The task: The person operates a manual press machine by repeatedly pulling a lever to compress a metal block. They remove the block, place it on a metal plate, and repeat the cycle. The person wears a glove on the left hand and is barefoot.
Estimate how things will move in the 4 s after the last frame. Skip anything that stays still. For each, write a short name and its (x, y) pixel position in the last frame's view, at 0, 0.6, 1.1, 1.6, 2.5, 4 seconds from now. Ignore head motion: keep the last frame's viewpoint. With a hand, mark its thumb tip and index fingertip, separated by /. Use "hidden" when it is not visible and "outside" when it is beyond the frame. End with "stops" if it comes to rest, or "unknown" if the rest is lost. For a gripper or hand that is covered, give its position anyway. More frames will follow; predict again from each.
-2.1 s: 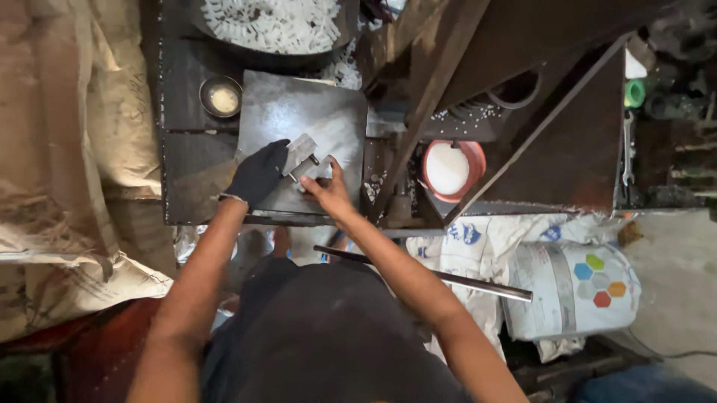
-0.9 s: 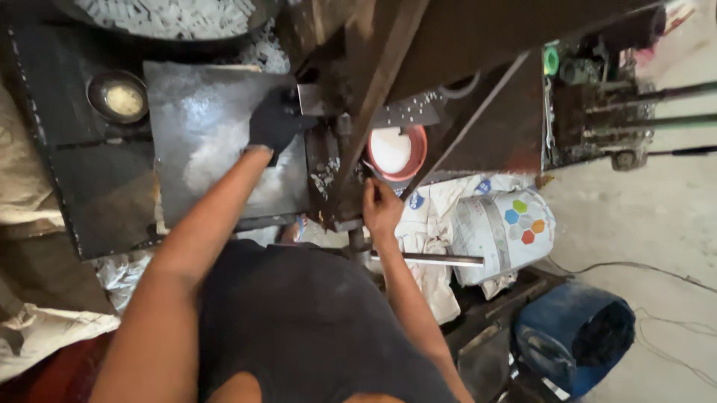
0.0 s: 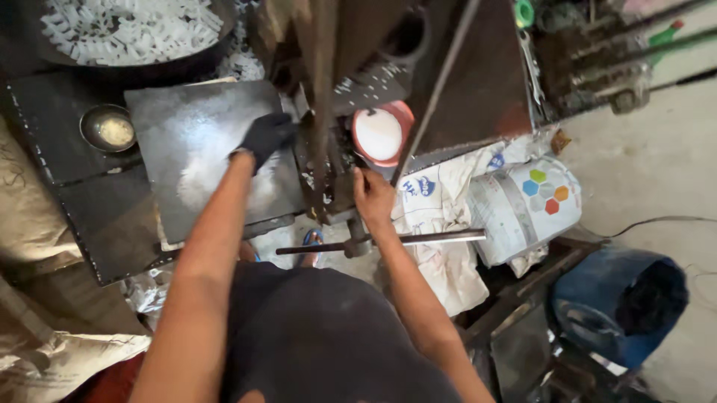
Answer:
steel T-bar clamp screw handle: (358, 245) (346, 254) (365, 256) (352, 265) (355, 243) (355, 243)
black-handled control lever: (692, 77) hidden hidden hidden hidden (711, 80)
left hand: (296, 124)/(296, 119) (248, 213)/(251, 207) (237, 274)/(240, 267) (265, 260)/(260, 254) (327, 178)/(333, 180) (332, 176)/(338, 179)
right hand: (357, 169)/(359, 171) (360, 232)/(364, 226) (475, 229)/(454, 219) (470, 201)/(450, 220) (684, 95)/(690, 91) (710, 11)/(704, 9)

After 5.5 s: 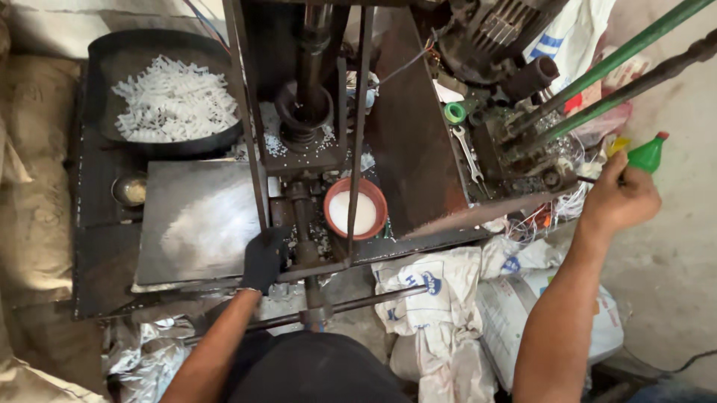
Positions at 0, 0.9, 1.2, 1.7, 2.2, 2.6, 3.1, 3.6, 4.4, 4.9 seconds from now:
black-handled control lever: (616, 184) (584, 141) stops
handful of white plastic pellets: hidden hidden hidden (356, 217) (376, 206) (398, 167) (349, 97) (325, 104) (291, 115) (291, 115)
right hand: (619, 165)/(615, 182) (612, 146)/(618, 148) (372, 203)/(374, 199) (346, 215)/(348, 207) (371, 183)/(374, 198) (401, 142)/(399, 161) (370, 57)/(351, 75) (346, 42)/(332, 63) (365, 210)/(363, 201) (565, 166)/(577, 156)

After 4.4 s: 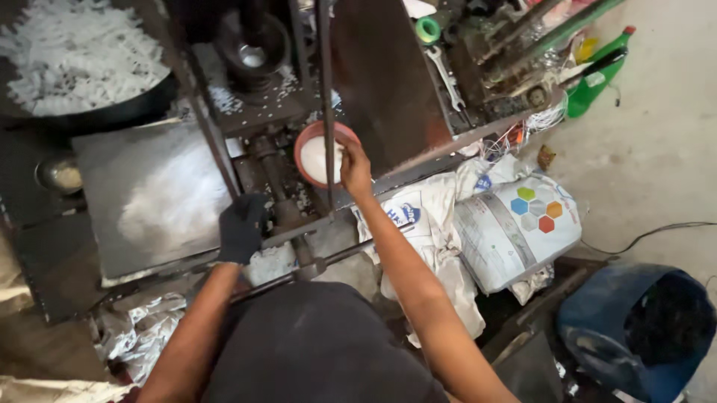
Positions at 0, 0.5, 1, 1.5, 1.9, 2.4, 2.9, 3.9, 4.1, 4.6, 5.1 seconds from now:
steel mold block with guide pins: (235, 147) (235, 147) (235, 147) (235, 147) (235, 147) (235, 147) (235, 147) (216, 142) (213, 138) (205, 130) (153, 186)
steel T-bar clamp screw handle: (309, 269) (309, 269) (309, 269) (309, 269) (315, 267) (323, 252) (306, 253) (310, 266) stops
black-handled control lever: (602, 63) (602, 63) (581, 40) (579, 51) (596, 57) stops
left hand: (262, 204)/(268, 206) (260, 195)/(267, 194) (261, 200)/(263, 202) (263, 216)/(245, 208) (232, 304)/(227, 305) (242, 290)/(235, 288) (250, 287)/(250, 284) (232, 164)/(221, 146) (251, 145)/(238, 127) (218, 149)/(191, 129) (166, 209)/(127, 188)
right hand: (348, 155)/(343, 145) (572, 83)/(585, 70) outside (586, 1)/outside (432, 194)/(420, 195) (431, 196)/(422, 204) (312, 273)/(307, 288) (290, 123)/(287, 124) (292, 126)/(285, 131) (284, 135)/(281, 134) (267, 132)/(266, 133)

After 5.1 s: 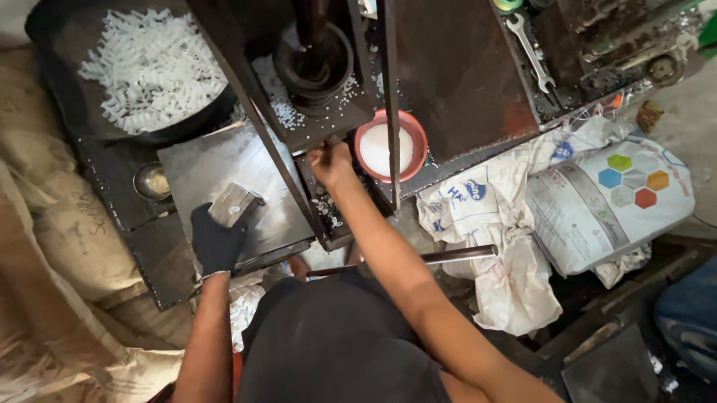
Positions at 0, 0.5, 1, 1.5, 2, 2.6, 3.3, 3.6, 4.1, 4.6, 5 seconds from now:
steel mold block with guide pins: (232, 205) (231, 208) (224, 207) (214, 204) (205, 209) (205, 209) (205, 209) (205, 209) (205, 221) (225, 218) (241, 213)
flat steel mold end piece: (245, 213) (246, 216) (243, 213) (241, 208) (244, 212) (249, 225) (268, 164) hidden hidden hidden hidden
left hand: (243, 222)/(209, 205) (242, 226)/(210, 207) (238, 224)/(207, 202) (232, 217)/(201, 202) (193, 232)/(202, 228) (227, 268)/(225, 252) (275, 168)/(267, 156) (281, 152)/(277, 146) (237, 244)/(200, 194) (216, 195)/(236, 194) (255, 235)/(239, 188)
right hand: (329, 135)/(328, 136) (323, 140)/(326, 144) (350, 145)/(349, 142) (389, 142)/(385, 135) (306, 221)/(307, 213) (232, 242)/(252, 194) (337, 201)/(339, 195) stops

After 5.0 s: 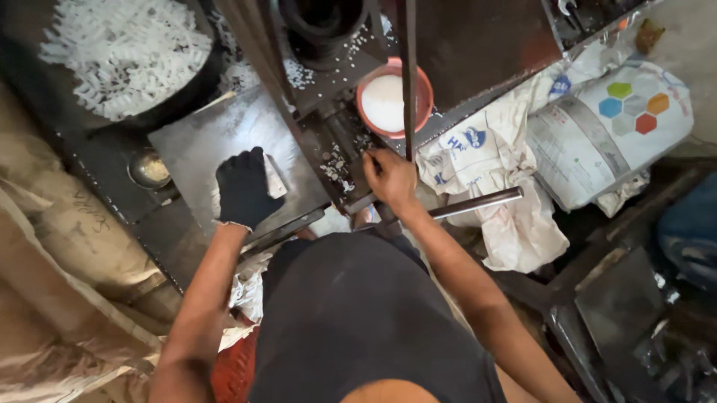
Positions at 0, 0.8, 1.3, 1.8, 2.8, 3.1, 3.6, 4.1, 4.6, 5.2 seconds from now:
steel mold block with guide pins: (270, 177) (230, 182) (237, 177) (233, 180) (232, 190) (233, 184) stops
flat steel mold end piece: hidden hidden hidden hidden hidden hidden hidden (273, 189) (175, 251) (175, 251)
white molded plastic piece: hidden hidden (262, 184) (277, 188) hidden hidden hidden hidden hidden hidden
left hand: (282, 201)/(259, 153) (234, 182)/(215, 154) (213, 163)/(221, 164) (203, 176)/(206, 168) (245, 201)/(222, 197) (287, 207)/(285, 205) (301, 115)/(295, 109) (287, 186)/(274, 179) (273, 199)/(261, 190) (256, 218)/(247, 211)
right hand: (365, 157)/(368, 152) (302, 202)/(302, 197) (263, 178)/(264, 183) (292, 190)/(290, 194) (233, 179)/(218, 170) (318, 197)/(318, 193) (366, 154)/(370, 151) (333, 115)/(332, 110) (330, 103)/(323, 100) (332, 177)/(338, 149)

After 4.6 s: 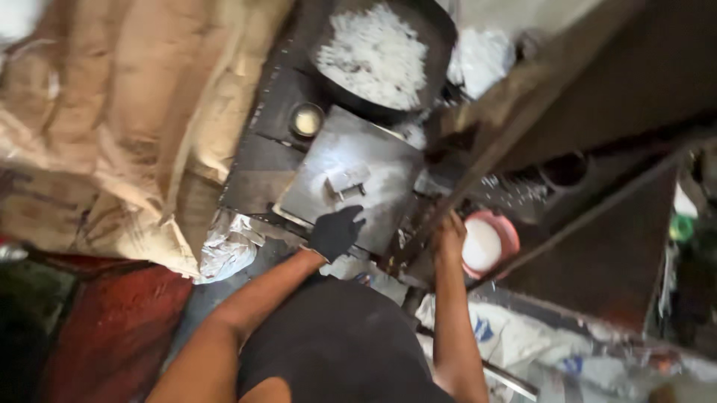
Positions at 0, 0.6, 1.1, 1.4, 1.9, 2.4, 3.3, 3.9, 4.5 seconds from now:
steel mold block with guide pins: (345, 182) (345, 182) (358, 187) (362, 192) (401, 191) (448, 186) (435, 197) (435, 197) hidden
flat steel mold end piece: (375, 187) (375, 187) (386, 203) (377, 194) (411, 194) (464, 176) hidden hidden hidden
steel T-bar clamp screw handle: (411, 325) (411, 325) (411, 325) (411, 325) (411, 325) (411, 325) (411, 325) (380, 329) (392, 339)
left hand: (362, 223)/(359, 210) (334, 221)/(332, 210) (350, 188)/(352, 174) (352, 209)/(358, 177) (390, 211)/(394, 179) (435, 199)/(430, 176) (391, 198)/(393, 199) (331, 283)/(338, 284) (318, 312)/(322, 307)
right hand: (447, 213)/(444, 207) (421, 255)/(441, 245) (367, 208)/(389, 201) (371, 209)/(381, 202) (456, 274)/(461, 270) (456, 268)/(459, 268) (446, 315)/(453, 312) (431, 340)/(413, 325) (528, 378)/(498, 374)

